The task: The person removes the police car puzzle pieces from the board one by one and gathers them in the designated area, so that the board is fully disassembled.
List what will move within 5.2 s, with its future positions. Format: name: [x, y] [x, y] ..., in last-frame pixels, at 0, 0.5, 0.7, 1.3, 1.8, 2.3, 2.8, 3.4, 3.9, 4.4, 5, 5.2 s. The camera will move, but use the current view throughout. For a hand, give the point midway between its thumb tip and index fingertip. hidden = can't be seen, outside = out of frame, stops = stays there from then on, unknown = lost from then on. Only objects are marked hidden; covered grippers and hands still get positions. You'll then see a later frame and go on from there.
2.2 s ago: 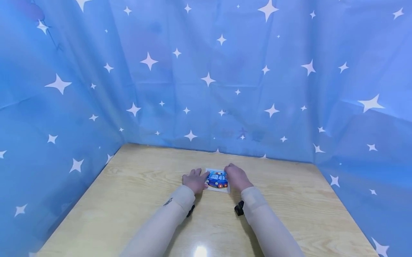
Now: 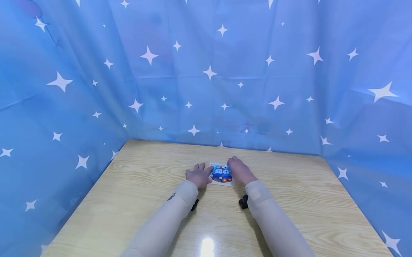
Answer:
blue corner puzzle piece: [227, 169] [227, 169] [227, 169] [229, 169] [229, 169] [229, 168] [236, 169] [247, 169] [257, 171] [266, 172] [275, 173] [277, 174]
right hand: [234, 168] [234, 168] [233, 169] [234, 169] [234, 169] [236, 168] [243, 169] [253, 169] [265, 170] [274, 172] [283, 173] [285, 173]

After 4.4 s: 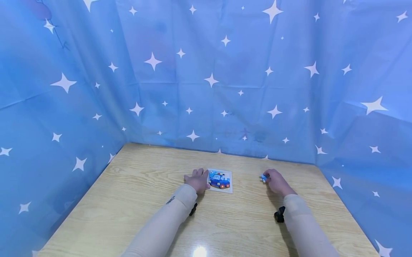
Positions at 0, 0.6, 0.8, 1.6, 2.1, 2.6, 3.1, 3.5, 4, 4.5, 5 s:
blue corner puzzle piece: [264, 178] [272, 180] [274, 181] stops
right hand: [271, 178] [280, 179] [281, 180] [283, 182] [283, 181] [266, 174] [243, 173] [232, 174] [229, 174] stops

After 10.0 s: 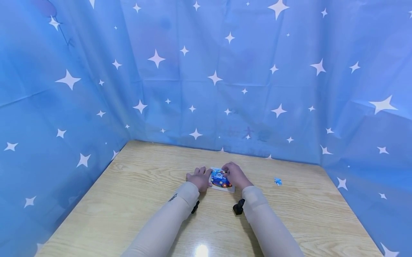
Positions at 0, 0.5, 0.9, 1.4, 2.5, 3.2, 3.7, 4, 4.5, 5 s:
puzzle piece with police siren: [223, 172] [225, 171] [229, 171] [236, 173] [256, 177] [262, 179] stops
right hand: [228, 172] [230, 173] [235, 173] [244, 174] [263, 178] [269, 180] [275, 178] [270, 180] [271, 181] [251, 176]

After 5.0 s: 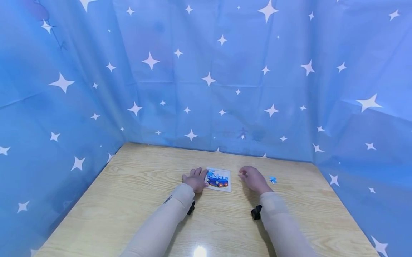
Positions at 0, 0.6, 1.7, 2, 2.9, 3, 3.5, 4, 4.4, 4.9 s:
light blue corner puzzle piece: [211, 173] [211, 173] [211, 173] [211, 173] [211, 172] [211, 172] [213, 172] [218, 172] [224, 172] [232, 173]
right hand: [246, 175] [224, 175] [219, 174] [219, 173] [218, 173] [218, 173] [219, 174] [225, 174] [231, 173] [238, 174]

